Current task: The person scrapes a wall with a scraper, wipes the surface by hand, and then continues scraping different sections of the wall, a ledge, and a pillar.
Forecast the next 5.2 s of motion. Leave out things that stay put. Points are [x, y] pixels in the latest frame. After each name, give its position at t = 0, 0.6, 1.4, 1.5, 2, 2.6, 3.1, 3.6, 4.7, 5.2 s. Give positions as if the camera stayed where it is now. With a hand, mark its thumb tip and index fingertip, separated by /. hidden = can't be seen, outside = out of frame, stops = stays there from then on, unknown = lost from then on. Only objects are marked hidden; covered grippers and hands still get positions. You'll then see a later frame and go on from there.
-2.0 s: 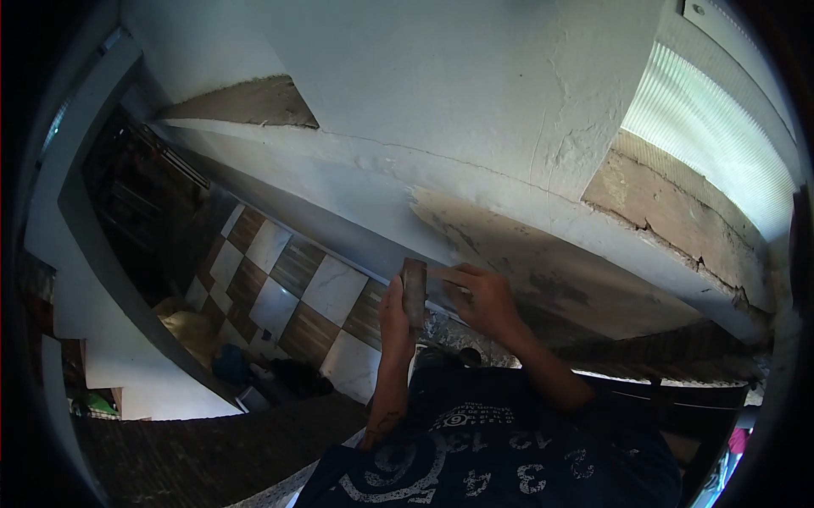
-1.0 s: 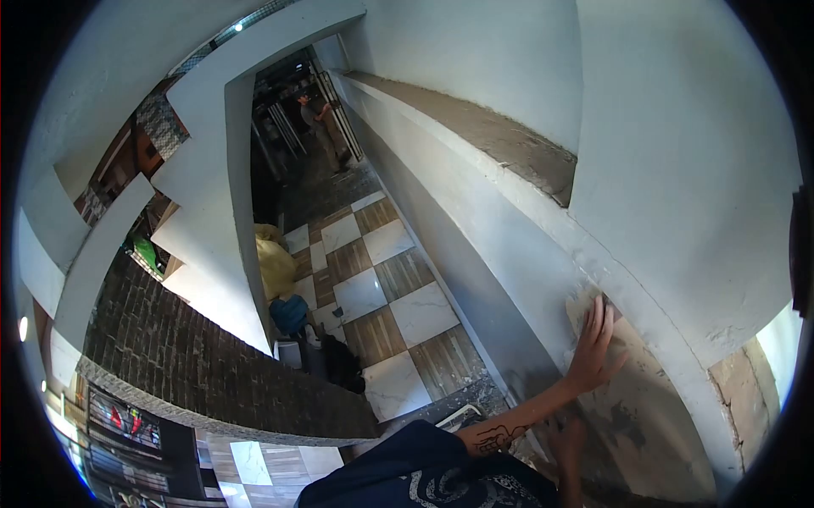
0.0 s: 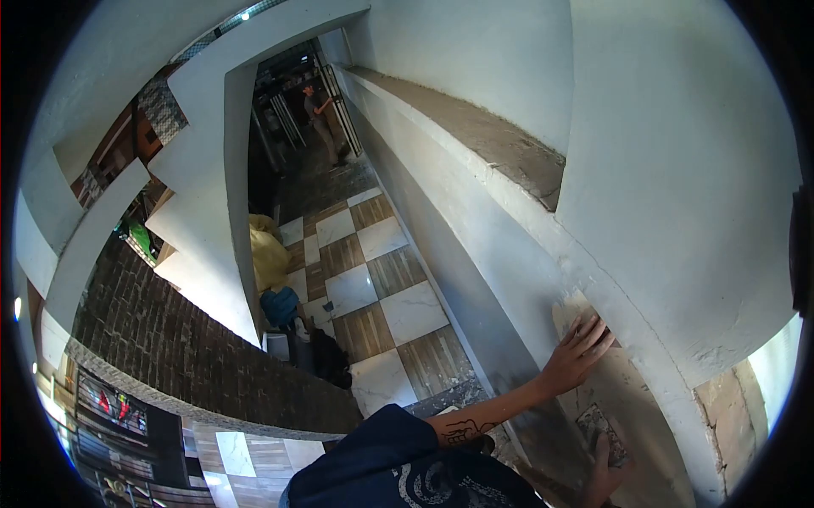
plaster-stained metal scraper blade: [602, 434] [573, 424] [606, 419] [604, 421] [602, 419] [609, 421] [620, 422] [615, 429] [632, 445] hidden
rolled sandpaper: [594, 331] [580, 320] [584, 335] [580, 329] [582, 340] [590, 350] [596, 364] [583, 316] [586, 328] [600, 345]
left hand: [595, 354]/[611, 334] [592, 326]/[590, 305] [583, 348]/[586, 330] [589, 341]/[591, 321] [581, 355]/[584, 338] [589, 362]/[594, 348] [602, 377]/[610, 362] [596, 321]/[589, 304] [596, 336]/[591, 305] [605, 359]/[612, 329]
right hand: [603, 434]/[608, 420] [574, 424]/[589, 410] [609, 417]/[619, 405] [607, 419]/[617, 406] [604, 419]/[621, 410] [613, 421]/[630, 411] [620, 422]/[627, 412] [614, 426]/[617, 415] [622, 445]/[625, 430] unknown

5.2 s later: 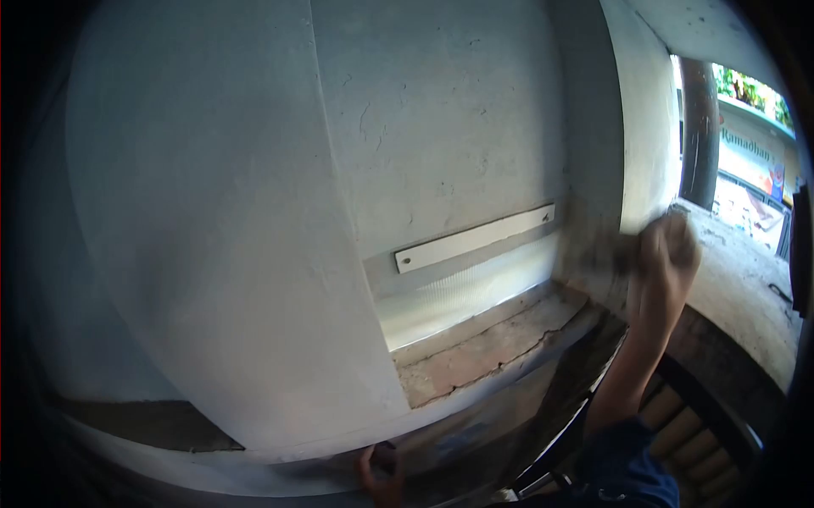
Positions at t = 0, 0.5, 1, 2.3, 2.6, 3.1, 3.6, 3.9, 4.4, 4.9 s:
plaster-stained metal scraper blade: [623, 254] [399, 44] [373, 81] [394, 29] [527, 51] [499, 58] [400, 63] [341, 51] [109, 192] [114, 232]
rolled sandpaper: [384, 458] [412, 482] [379, 489] [372, 493] [365, 486] [364, 485] [342, 491] [354, 492] [348, 507] outside
left hand: [398, 457]/[375, 446] [421, 491]/[406, 464] [387, 501]/[364, 469] [376, 496]/[351, 469] [377, 502]/[360, 471] [378, 503]/[360, 472] [351, 500]/[331, 474] [364, 501]/[342, 474] outside/[333, 486] outside/[325, 494]
right hand: [638, 234]/[642, 225] outside [361, 87]/[350, 41] [387, 54]/[391, 26] [485, 37]/[502, 36] [458, 33]/[494, 45] [345, 66]/[365, 54] [246, 104]/[283, 68] [92, 227]/[103, 169] [116, 265]/[102, 206]

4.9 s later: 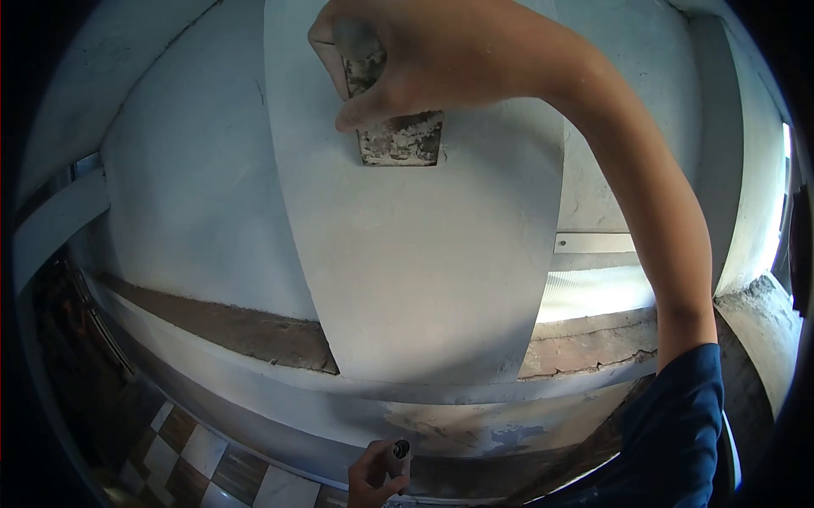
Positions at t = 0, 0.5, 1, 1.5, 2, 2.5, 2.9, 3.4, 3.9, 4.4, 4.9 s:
plaster-stained metal scraper blade: [390, 108] [420, 79] [417, 104] [432, 78] [433, 85] [428, 109] [432, 92] [422, 107] [453, 87] [457, 75] [436, 95]
rolled sandpaper: [398, 462] [393, 460] [388, 462] [389, 464] [391, 466] [392, 472] [394, 468] [385, 479] [389, 479] [398, 477] [404, 476]
left hand: [404, 476]/[389, 441] [403, 473]/[384, 435] [396, 476]/[382, 442] [399, 479]/[387, 445] [397, 481]/[384, 447] [401, 489]/[388, 450] [404, 482]/[389, 443] [382, 497]/[381, 450] [386, 494]/[383, 450] [390, 489]/[384, 452] [405, 488]/[400, 453]
right hand: [387, 135]/[375, 84] [382, 88]/[417, 56] [391, 92]/[419, 71] [399, 100]/[441, 73] [399, 76]/[458, 56] [383, 107]/[428, 90] [390, 88]/[427, 63] [402, 88]/[434, 70] [417, 86]/[453, 72] [415, 78]/[462, 64] [411, 86]/[445, 69]

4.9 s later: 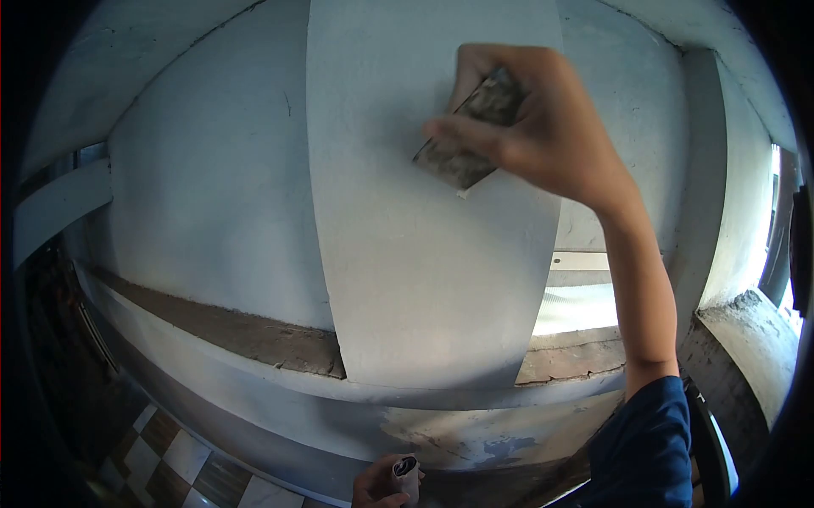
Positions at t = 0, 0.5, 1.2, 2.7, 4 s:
plaster-stained metal scraper blade: [471, 131] [448, 143] [469, 121] [514, 128] [482, 159]
left hand: [407, 490]/[401, 457] [407, 487]/[401, 456] [411, 485]/[403, 450] [423, 495]/[419, 457] [425, 500]/[421, 461]
right hand: [452, 121]/[479, 110] [427, 150]/[448, 131] [441, 134]/[465, 113] [491, 129]/[514, 117] [462, 151]/[483, 136]

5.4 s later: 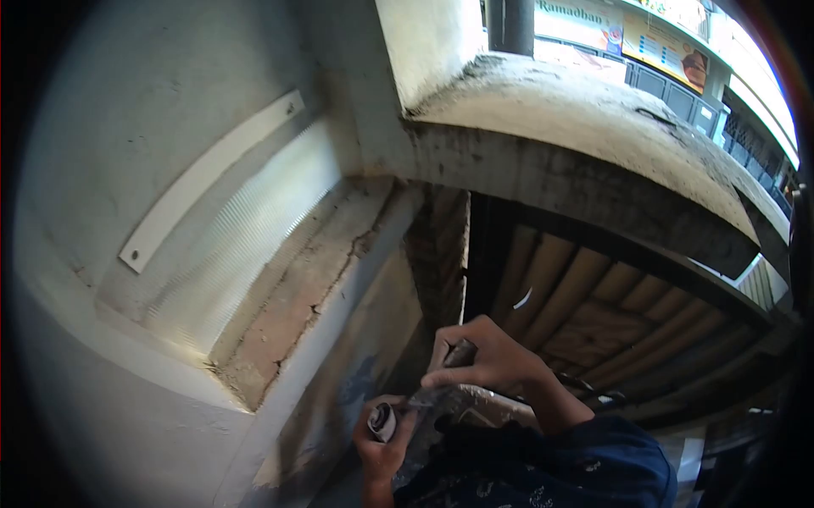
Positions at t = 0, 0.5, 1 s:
plaster-stained metal scraper blade: [440, 376] [391, 405] [356, 433]
rolled sandpaper: [383, 422] [352, 444] [319, 473]
left hand: [417, 416]/[400, 400] [382, 431]/[360, 420] [343, 457]/[326, 454]
right hand: [429, 384]/[440, 374] [397, 395]/[392, 378] [338, 320]/[312, 308]

